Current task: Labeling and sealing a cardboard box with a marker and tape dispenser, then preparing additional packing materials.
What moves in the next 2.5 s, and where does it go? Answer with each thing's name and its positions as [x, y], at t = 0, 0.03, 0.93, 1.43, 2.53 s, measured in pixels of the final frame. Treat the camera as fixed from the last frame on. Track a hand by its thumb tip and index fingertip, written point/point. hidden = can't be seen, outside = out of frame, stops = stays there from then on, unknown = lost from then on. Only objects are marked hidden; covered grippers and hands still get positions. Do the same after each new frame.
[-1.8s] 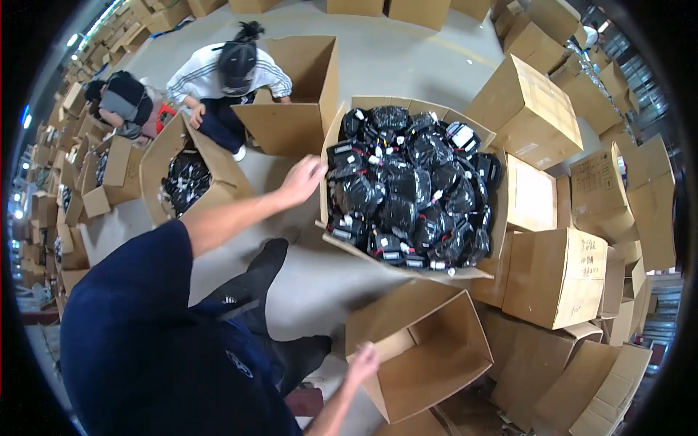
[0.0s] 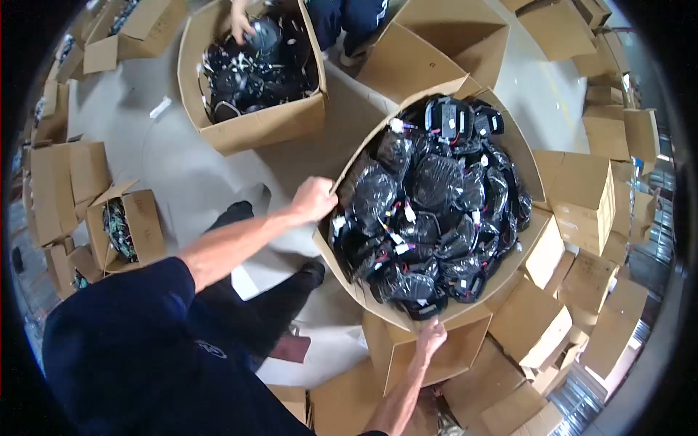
cardboard box full of black wrapped parts: [430, 205] [429, 205] [397, 231] [365, 228] [332, 212]
empty open cardboard box: [428, 349] [428, 349] [428, 349] [428, 349] [443, 347]
left hand: [336, 194]/[328, 197] [335, 191]/[327, 193] [320, 158]/[314, 156] [239, 208]/[242, 207] [181, 315]/[171, 299]
right hand: [437, 318]/[430, 328] [433, 319]/[426, 329] [342, 335]/[328, 336] [360, 344]/[353, 346] [396, 362]/[398, 361]

